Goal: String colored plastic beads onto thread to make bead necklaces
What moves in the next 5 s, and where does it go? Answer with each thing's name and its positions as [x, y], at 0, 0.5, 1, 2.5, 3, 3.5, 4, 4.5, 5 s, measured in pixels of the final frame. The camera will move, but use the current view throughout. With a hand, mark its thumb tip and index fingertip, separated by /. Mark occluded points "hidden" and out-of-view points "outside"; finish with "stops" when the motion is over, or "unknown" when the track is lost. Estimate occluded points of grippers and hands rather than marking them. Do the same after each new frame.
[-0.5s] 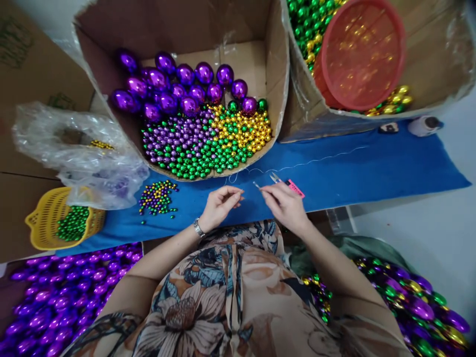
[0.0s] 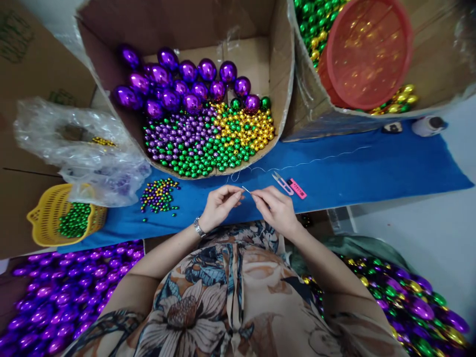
metal beading needle: [248, 191] [247, 191] [247, 192] [258, 186] [211, 193] [178, 198] [180, 183] [185, 197] [191, 202]
long white thread: [297, 166] [296, 165] [297, 165] [280, 175] [261, 191] [246, 205] [252, 196] [242, 195] [240, 196]
pile of small mixed-color beads: [159, 195] [159, 195] [159, 195] [159, 195] [159, 195] [159, 195] [166, 191] [167, 203] [164, 206]
left hand: [243, 194]/[243, 192] [242, 195]/[242, 192] [242, 195]/[242, 193] [221, 193]/[220, 197] [202, 216]/[202, 215] [177, 218]/[178, 212] [164, 191]/[157, 179] [176, 206]/[176, 195] [167, 213]/[168, 204]
right hand: [257, 198]/[249, 194] [255, 198]/[249, 195] [255, 199]/[249, 195] [257, 188]/[249, 185] unknown

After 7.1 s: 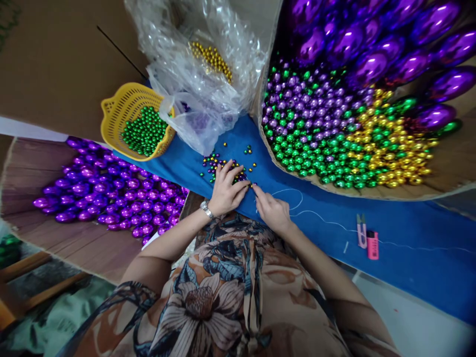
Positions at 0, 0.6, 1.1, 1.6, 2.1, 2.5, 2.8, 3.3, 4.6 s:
metal beading needle: [251, 184] [258, 191] [258, 190] [260, 190] [256, 177] [256, 177] [254, 177] [254, 178] [251, 198]
left hand: [246, 188]/[249, 182] [249, 190]/[254, 183] [250, 190]/[254, 184] [252, 191]/[257, 185] [247, 180]/[251, 170] [246, 177]/[249, 169] [245, 177]/[249, 169] [243, 178]/[251, 172] [236, 202]/[242, 195]
right hand: [258, 200]/[254, 186] [266, 208]/[262, 195] [266, 207]/[262, 194] [267, 207]/[263, 194] [263, 192]/[259, 180] [262, 191]/[259, 180] [262, 191]/[257, 179] [262, 191]/[255, 179] [261, 211]/[254, 201]

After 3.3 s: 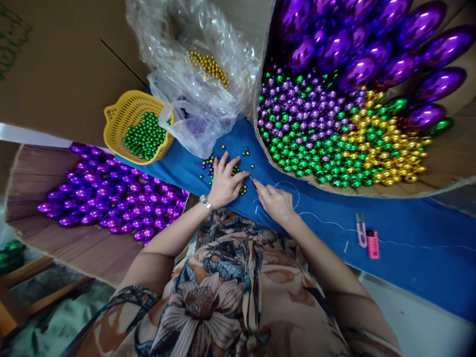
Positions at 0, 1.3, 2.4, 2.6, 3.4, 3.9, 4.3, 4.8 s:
metal beading needle: [252, 179] [250, 199] [249, 198] [251, 196] [250, 187] [252, 194] [250, 191] [249, 188]
left hand: [242, 179]/[249, 174] [235, 203]/[241, 196] [237, 201]/[242, 195] [237, 197]/[241, 191] [238, 190]/[242, 182] stops
right hand: [260, 192]/[254, 180] [260, 212]/[253, 202] [259, 211]/[252, 202] [260, 208]/[254, 198] [254, 198]/[252, 185] [260, 208]/[257, 197] [259, 203]/[254, 193] [258, 201]/[252, 190]

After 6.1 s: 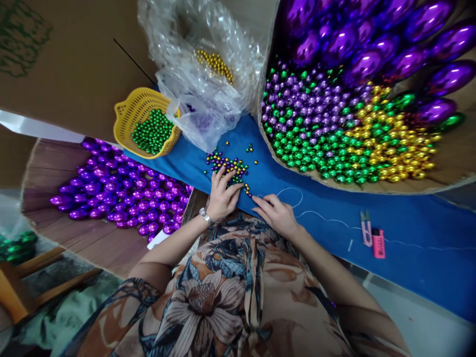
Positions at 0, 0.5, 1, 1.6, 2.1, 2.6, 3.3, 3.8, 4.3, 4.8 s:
metal beading needle: [250, 194] [248, 191] [253, 180] [253, 180] [253, 180] [254, 180] [250, 187] [258, 183] [252, 191] [252, 190]
left hand: [238, 191]/[243, 185] [240, 193]/[245, 188] [238, 183]/[241, 177] [243, 181]/[248, 174] [242, 176]/[245, 170] [245, 177]/[243, 179] [242, 180]/[241, 181] [242, 185]/[246, 177] [236, 187]/[239, 184] [242, 191]/[245, 185]
right hand: [255, 209]/[253, 198] [251, 205]/[250, 194] [258, 195]/[258, 184] [257, 194]/[257, 184] [255, 193]/[257, 179] [252, 192]/[253, 174] [260, 197]/[258, 188] [266, 195]/[263, 189] [259, 200]/[257, 194] [258, 201]/[256, 195]

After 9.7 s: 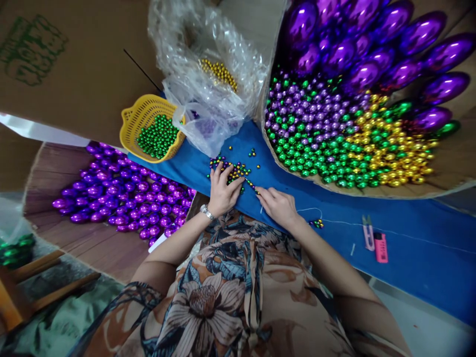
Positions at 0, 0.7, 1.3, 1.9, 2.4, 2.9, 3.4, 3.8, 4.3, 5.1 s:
metal beading needle: [251, 184] [251, 188] [248, 188] [254, 180] [254, 178] [254, 177] [254, 181] [253, 181] [252, 185] [252, 172]
left hand: [239, 186]/[244, 179] [244, 189]/[246, 183] [236, 185]/[238, 178] [242, 185]/[243, 177] [244, 174]/[249, 166] [247, 175]/[249, 170] [237, 177]/[239, 173] [241, 180]/[245, 174] [237, 181]/[239, 175] [238, 172]/[239, 164]
right hand: [258, 196]/[255, 189] [253, 198]/[253, 187] [252, 200]/[250, 191] [259, 194]/[259, 184] [258, 191]/[259, 182] [257, 188]/[258, 180] [258, 193]/[260, 184] [258, 194]/[259, 185] [258, 198]/[258, 190] [255, 182]/[256, 175]

